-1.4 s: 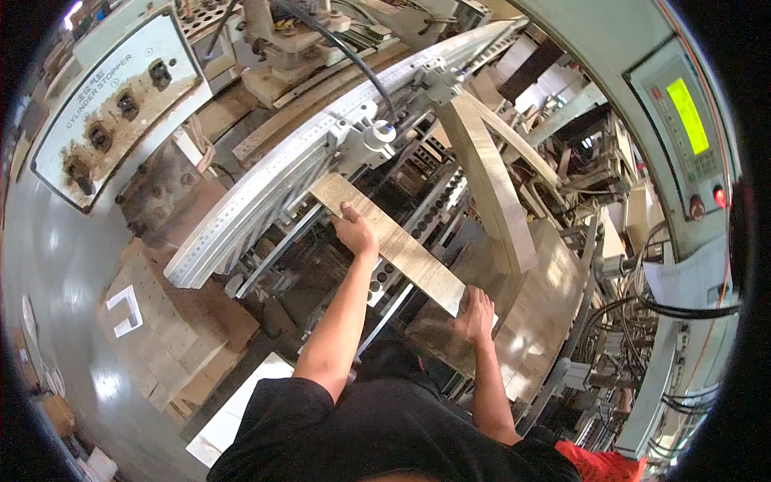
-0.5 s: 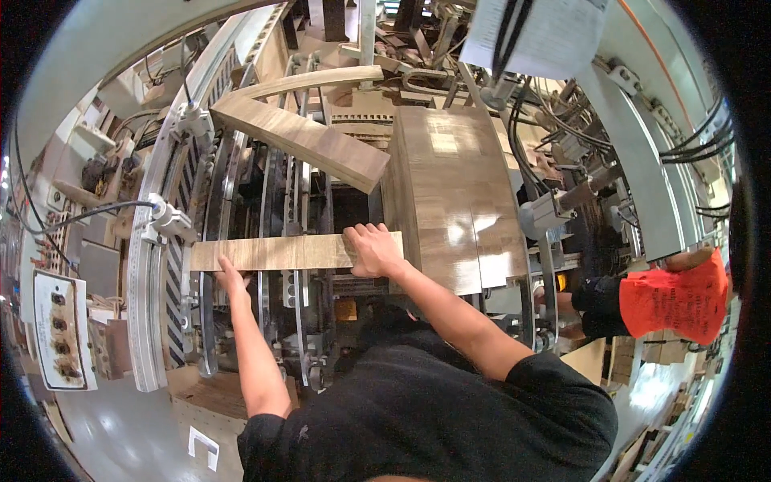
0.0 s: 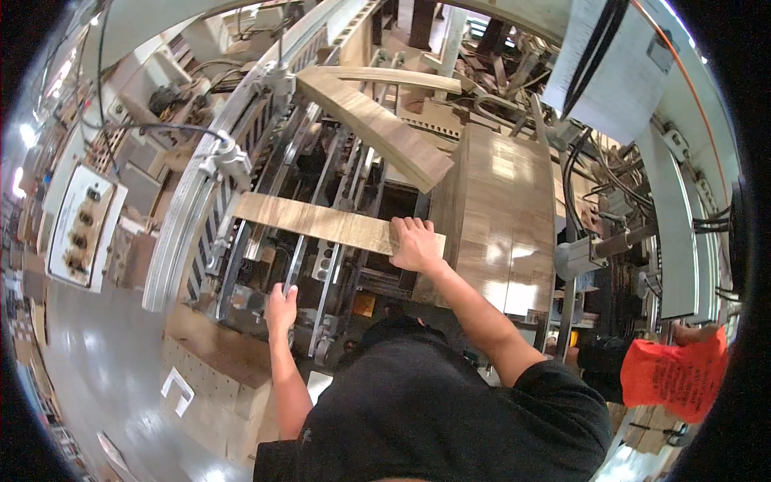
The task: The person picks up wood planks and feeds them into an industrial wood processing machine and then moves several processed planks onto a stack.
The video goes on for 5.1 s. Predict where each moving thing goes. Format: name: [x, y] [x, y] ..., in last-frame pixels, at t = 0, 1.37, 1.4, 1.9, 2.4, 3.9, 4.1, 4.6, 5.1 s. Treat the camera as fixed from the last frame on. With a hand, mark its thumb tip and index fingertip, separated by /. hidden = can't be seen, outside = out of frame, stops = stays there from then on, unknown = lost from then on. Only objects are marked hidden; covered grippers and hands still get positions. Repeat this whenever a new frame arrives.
wood-grain plank: [336, 227] [506, 192] [506, 198] [516, 215] stops
wood-grain plank: [379, 124] [379, 124] [379, 124] [379, 124] [379, 124] [332, 221] stops
left hand: [295, 287]/[286, 289] [294, 280]/[289, 285] [293, 280]/[289, 286] [293, 282]/[287, 287] [296, 284]/[291, 291] [264, 212]/[277, 215] [262, 211]/[278, 214] [259, 211]/[271, 220] [262, 208]/[272, 209]
right hand: [399, 252]/[397, 222] [494, 277]/[525, 256] [499, 273]/[530, 255] [501, 258]/[524, 252] [464, 190]/[494, 176] [417, 262]/[421, 222] [426, 253]/[423, 225] stops

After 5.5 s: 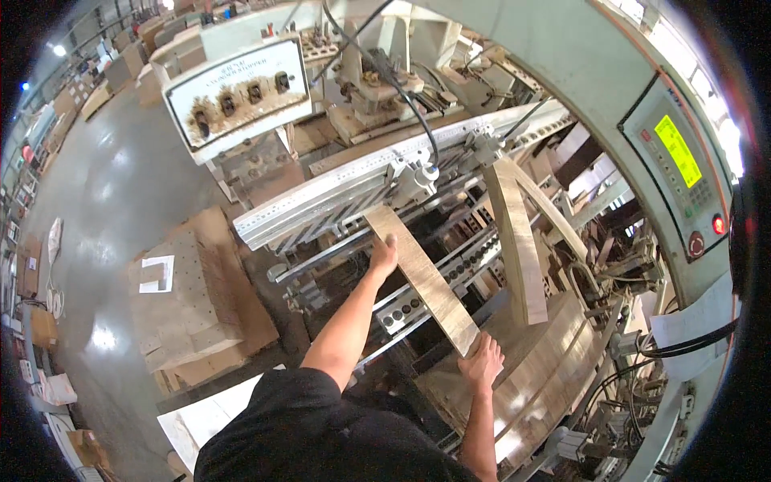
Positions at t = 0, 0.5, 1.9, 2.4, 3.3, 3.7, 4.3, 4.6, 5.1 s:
wood-grain plank: [428, 281] [427, 279] [447, 297] [600, 214] [429, 284] [428, 284] [429, 286] [432, 288] [434, 294]
left hand: [393, 233]/[375, 234] [373, 311]/[356, 297] [435, 323]/[441, 280] [569, 306]/[579, 261] [393, 233]/[394, 245] [391, 235]/[383, 244] [391, 235]/[386, 246] [395, 229]/[393, 242] [382, 305]/[371, 293]
right hand: [466, 359]/[485, 334] [460, 355]/[483, 329] [513, 371]/[505, 363] [481, 364]/[528, 333] [461, 362]/[487, 337] [460, 361]/[485, 337] [460, 361]/[485, 338] [457, 359]/[484, 334] [450, 352]/[476, 328]

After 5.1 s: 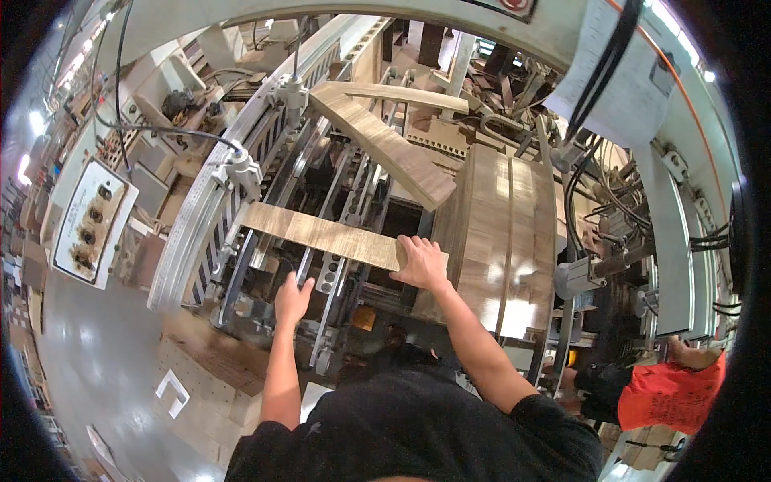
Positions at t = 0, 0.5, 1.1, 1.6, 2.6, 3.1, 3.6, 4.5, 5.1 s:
wood-grain plank: [341, 240] [343, 244] [347, 240] [351, 248] [520, 240] stops
wood-grain plank: [388, 142] [388, 142] [388, 142] [388, 142] [388, 142] [388, 142] [381, 136] [337, 261] [324, 235]
left hand: [311, 280]/[299, 277] [297, 288]/[285, 294] [303, 284]/[291, 292] [307, 283]/[292, 294] [298, 285]/[284, 295] [298, 288]/[284, 297] [306, 286]/[292, 294] [278, 233]/[280, 234] [279, 222]/[278, 230]
right hand: [396, 275]/[403, 238] [390, 274]/[396, 244] [393, 276]/[399, 238] [416, 291]/[411, 247] [498, 297]/[526, 282] [498, 303]/[527, 286] [409, 188]/[439, 162] [432, 314]/[440, 273] [438, 275]/[436, 246]

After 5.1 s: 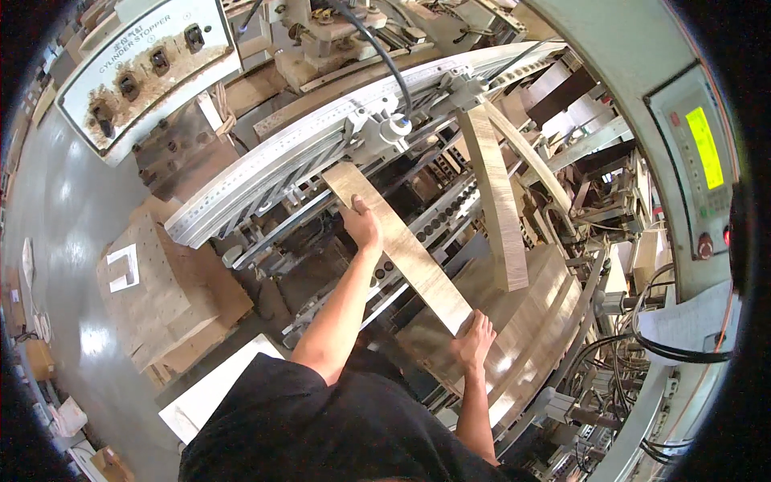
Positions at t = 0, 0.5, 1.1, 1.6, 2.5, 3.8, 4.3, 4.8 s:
wood-grain plank: [404, 249] [398, 242] [399, 244] [405, 254] [408, 254] [633, 181] [399, 271] [404, 253]
left hand: [355, 195]/[344, 199] [355, 192]/[347, 201] [354, 191]/[345, 198] [346, 185]/[337, 196] [328, 271]/[314, 276] [566, 265]/[557, 223] [357, 206]/[349, 200] [351, 186]/[357, 195]
right hand: [460, 336]/[476, 312] [459, 333]/[475, 309] [462, 330]/[474, 311] [455, 327]/[468, 308] [443, 320]/[469, 294] [474, 331]/[522, 297] [442, 345]/[467, 316] [438, 324]/[463, 294]

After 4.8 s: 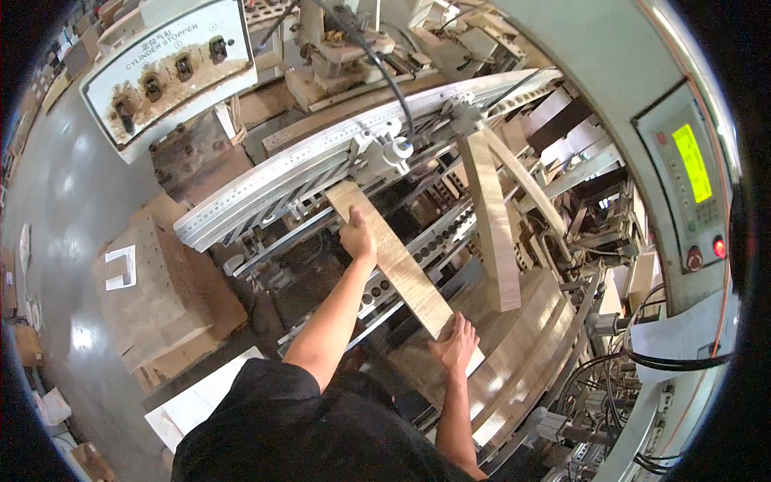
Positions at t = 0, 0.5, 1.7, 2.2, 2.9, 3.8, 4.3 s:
wood-grain plank: [402, 270] [402, 268] [391, 273] [405, 272] [402, 259] [541, 348] [533, 362]
left hand: [354, 204]/[359, 213] [354, 203]/[354, 213] [333, 191]/[332, 207] [335, 287]/[317, 271] [327, 294]/[314, 284] [323, 296]/[313, 283] [321, 296]/[308, 286]
right hand: [432, 342]/[459, 313] [440, 339]/[459, 310] [423, 326]/[442, 303] [428, 323]/[448, 302] [427, 331]/[452, 295] [486, 409]/[518, 403] [493, 395]/[517, 394]

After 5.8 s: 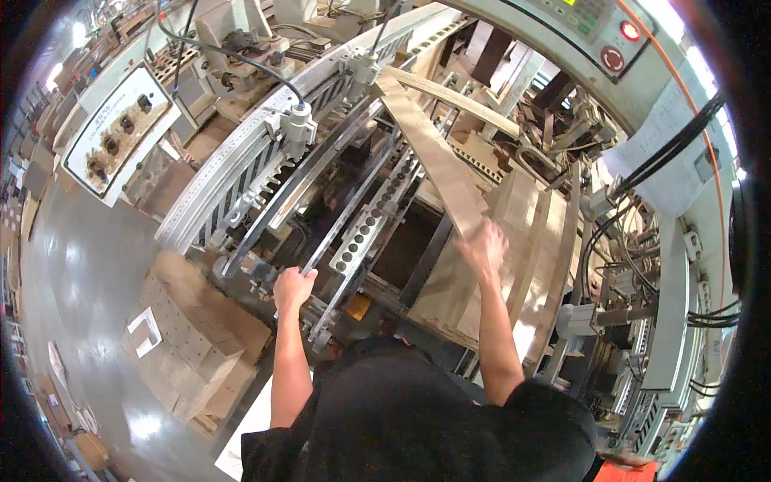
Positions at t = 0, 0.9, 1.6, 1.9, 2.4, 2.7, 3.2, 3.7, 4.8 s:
wood-grain plank: [434, 154] [370, 218] [366, 215] [365, 214] [365, 217] [365, 219] [361, 221] [361, 216] [433, 180]
left hand: [314, 272]/[299, 275] [318, 183]/[329, 192] [314, 187]/[313, 201] [314, 187]/[313, 200] [314, 185]/[319, 196] [305, 183]/[309, 195] [314, 192]/[308, 205] [331, 247]/[321, 239] [410, 191]/[426, 159]
right hand: [457, 244]/[487, 221] [439, 287]/[454, 253] [446, 280]/[457, 251] [445, 282]/[456, 253] [446, 276]/[453, 250] [440, 276]/[447, 253] [432, 275]/[441, 247] [432, 271]/[442, 244] [515, 250]/[524, 223]

